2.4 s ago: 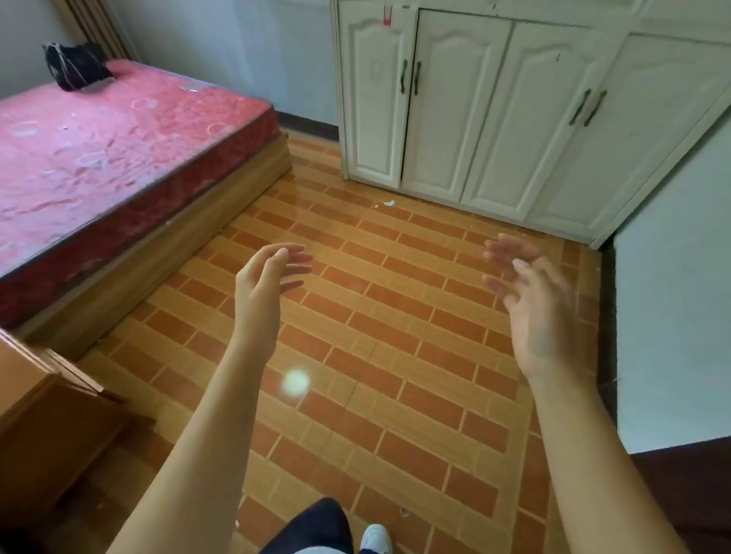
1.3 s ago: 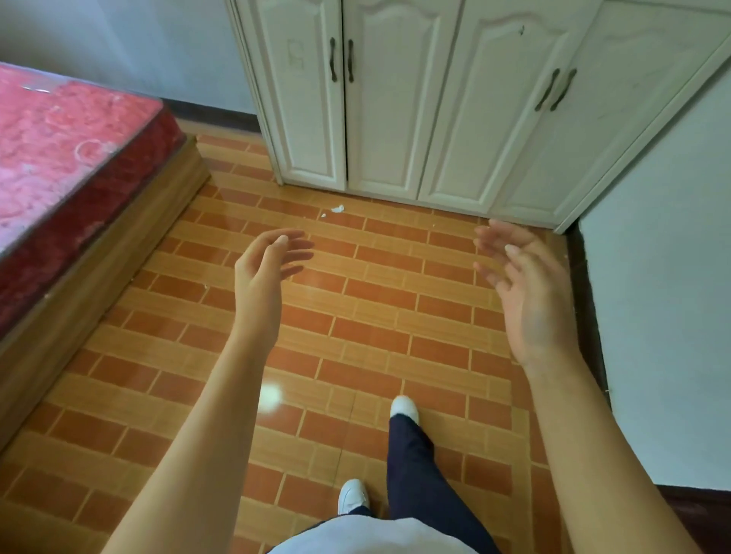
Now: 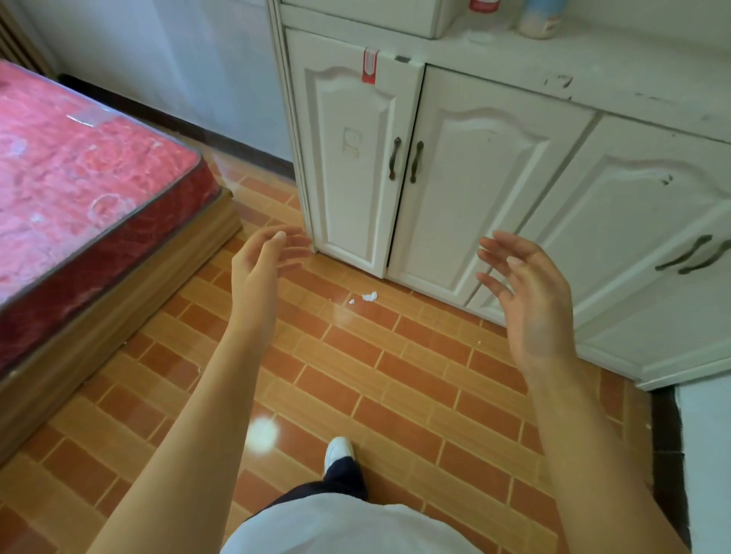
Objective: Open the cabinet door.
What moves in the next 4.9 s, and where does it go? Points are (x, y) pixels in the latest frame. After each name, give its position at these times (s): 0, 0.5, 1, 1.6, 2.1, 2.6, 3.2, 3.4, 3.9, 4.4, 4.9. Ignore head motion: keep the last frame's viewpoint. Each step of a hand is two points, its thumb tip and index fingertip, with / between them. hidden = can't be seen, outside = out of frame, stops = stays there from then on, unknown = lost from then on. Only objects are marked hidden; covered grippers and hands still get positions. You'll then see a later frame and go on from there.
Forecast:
white glass-paned cabinet door: (363, 14) (363, 14) (363, 14) (363, 14) (363, 14) (363, 14) (363, 14) (363, 14) (363, 14) outside outside
left hand: (278, 237)/(303, 231) (283, 161)/(303, 159) (326, 89)/(340, 90) (326, 45)/(337, 48) (328, 22)/(339, 24) outside outside outside outside outside outside
right hand: (507, 259)/(493, 236) (456, 165)/(444, 149) (461, 87)/(453, 70) (437, 63)/(430, 45) (425, 46)/(418, 33) outside outside outside outside outside outside

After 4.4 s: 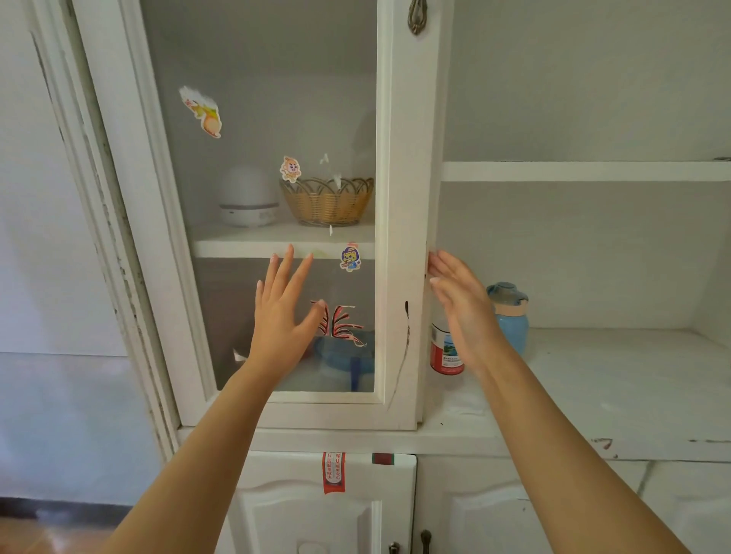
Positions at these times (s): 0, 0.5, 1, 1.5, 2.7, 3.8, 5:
white glass-paned cabinet door: (274, 203) (270, 205) (263, 214) (263, 221) (172, 271) outside outside
left hand: (323, 295)/(311, 249) (316, 299)/(307, 252) (312, 310)/(298, 260) (282, 352)/(262, 300) outside outside outside
right hand: (429, 280)/(433, 247) (431, 276)/(422, 248) (426, 296)/(425, 260) (421, 316)/(428, 233) (281, 478)/(232, 333) (83, 495)/outside (191, 484)/(152, 421)

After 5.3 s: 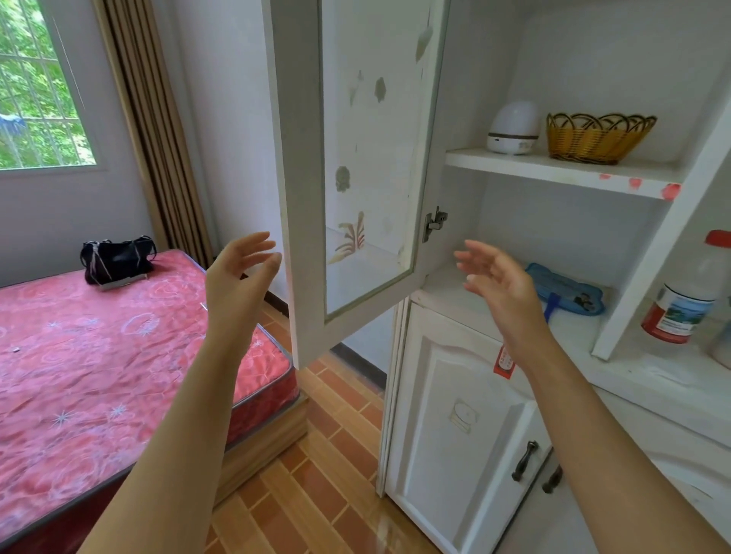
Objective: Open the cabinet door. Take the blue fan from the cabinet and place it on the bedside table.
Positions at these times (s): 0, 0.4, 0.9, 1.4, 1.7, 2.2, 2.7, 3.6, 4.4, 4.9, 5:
blue cat-shaped hand fan: (563, 291) (563, 291) (563, 291) (563, 291) (563, 291) (563, 291) (563, 291) (555, 271) (555, 260) (533, 260) (531, 263)
left hand: (280, 256)/(272, 235) (356, 282)/(363, 265) (462, 315)/(474, 308) (461, 322)/(469, 322) (459, 300)/(466, 300) (497, 281)/(502, 276) (504, 271)/(508, 264) (495, 263)/(498, 258) (486, 262)/(489, 254) stops
right hand: (469, 277)/(463, 241) (521, 310)/(511, 276) (665, 391)/(655, 356) (640, 397)/(631, 371) (615, 358)/(610, 339) (592, 312)/(587, 299) (554, 300)/(561, 293) (557, 311)/(572, 291) (561, 312)/(577, 282) (552, 322)/(566, 287) (553, 326)/(565, 290)

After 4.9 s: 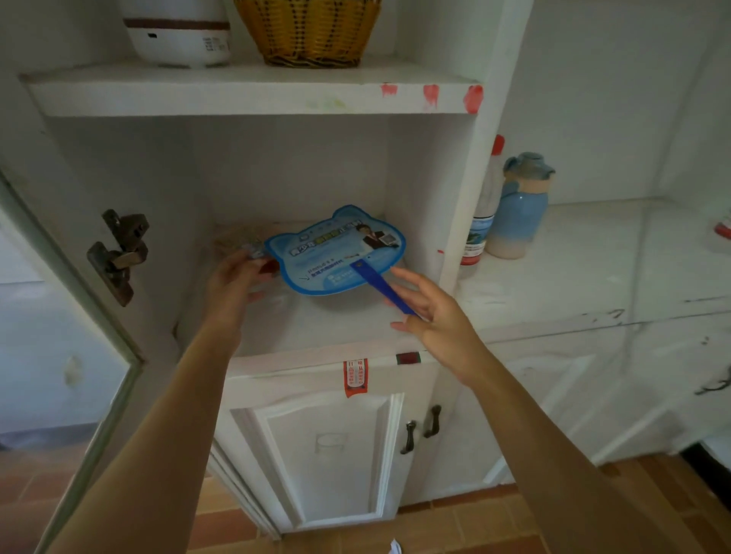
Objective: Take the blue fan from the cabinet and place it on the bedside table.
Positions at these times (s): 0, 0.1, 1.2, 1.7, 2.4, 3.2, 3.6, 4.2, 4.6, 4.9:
blue cat-shaped hand fan: (338, 254) (339, 259) (409, 460) outside hidden hidden hidden hidden hidden hidden
left hand: (259, 260)/(257, 251) (258, 260)/(256, 248) outside/(265, 535) unknown
right hand: (396, 322)/(390, 269) (401, 328)/(393, 275) outside/(594, 512) outside unknown

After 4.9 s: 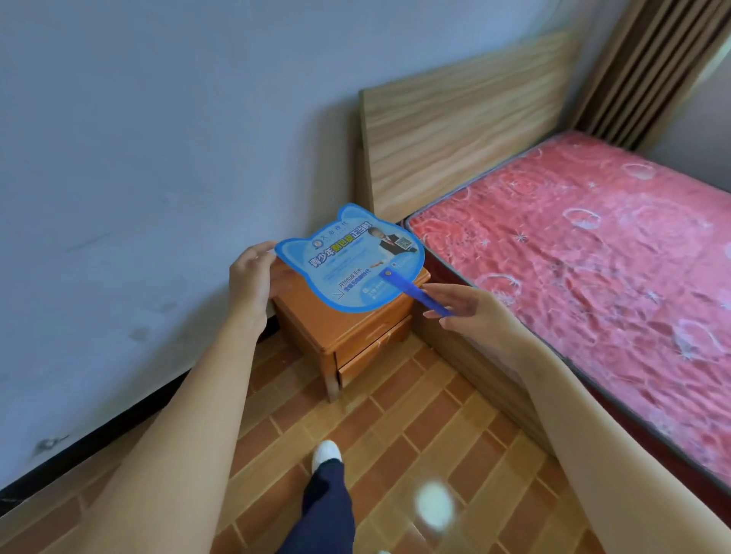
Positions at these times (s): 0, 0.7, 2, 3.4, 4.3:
blue cat-shaped hand fan: (355, 260) (367, 184) (365, 216) (371, 236) (374, 240)
left hand: (272, 255)/(280, 244) (316, 176)/(320, 171) (332, 205)/(334, 204) (345, 234)/(343, 240) (346, 230)/(346, 234)
right hand: (445, 326)/(424, 291) (423, 227)/(409, 204) (404, 235)/(394, 225) (400, 251)/(397, 248) (407, 245)/(400, 241)

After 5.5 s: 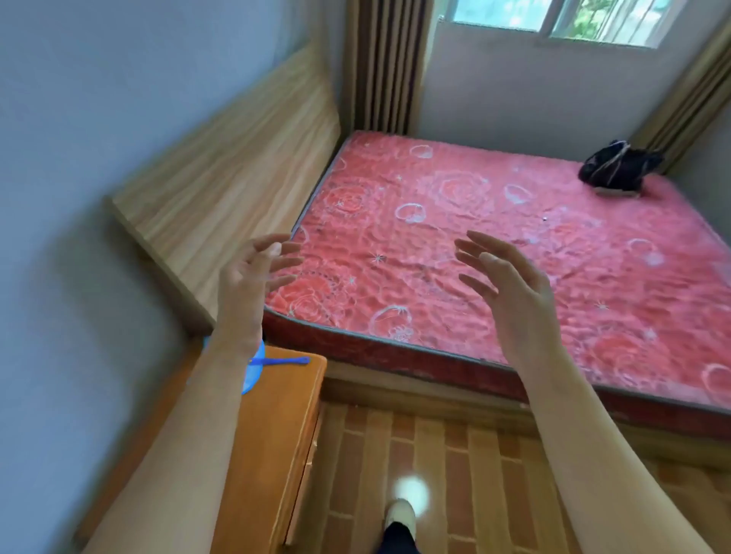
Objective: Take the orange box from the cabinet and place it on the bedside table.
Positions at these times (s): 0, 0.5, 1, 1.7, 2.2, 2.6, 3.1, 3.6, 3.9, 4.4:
left hand: (279, 246)/(293, 238) (562, 309)/(565, 296) outside unknown
right hand: (477, 255)/(467, 235) outside unknown

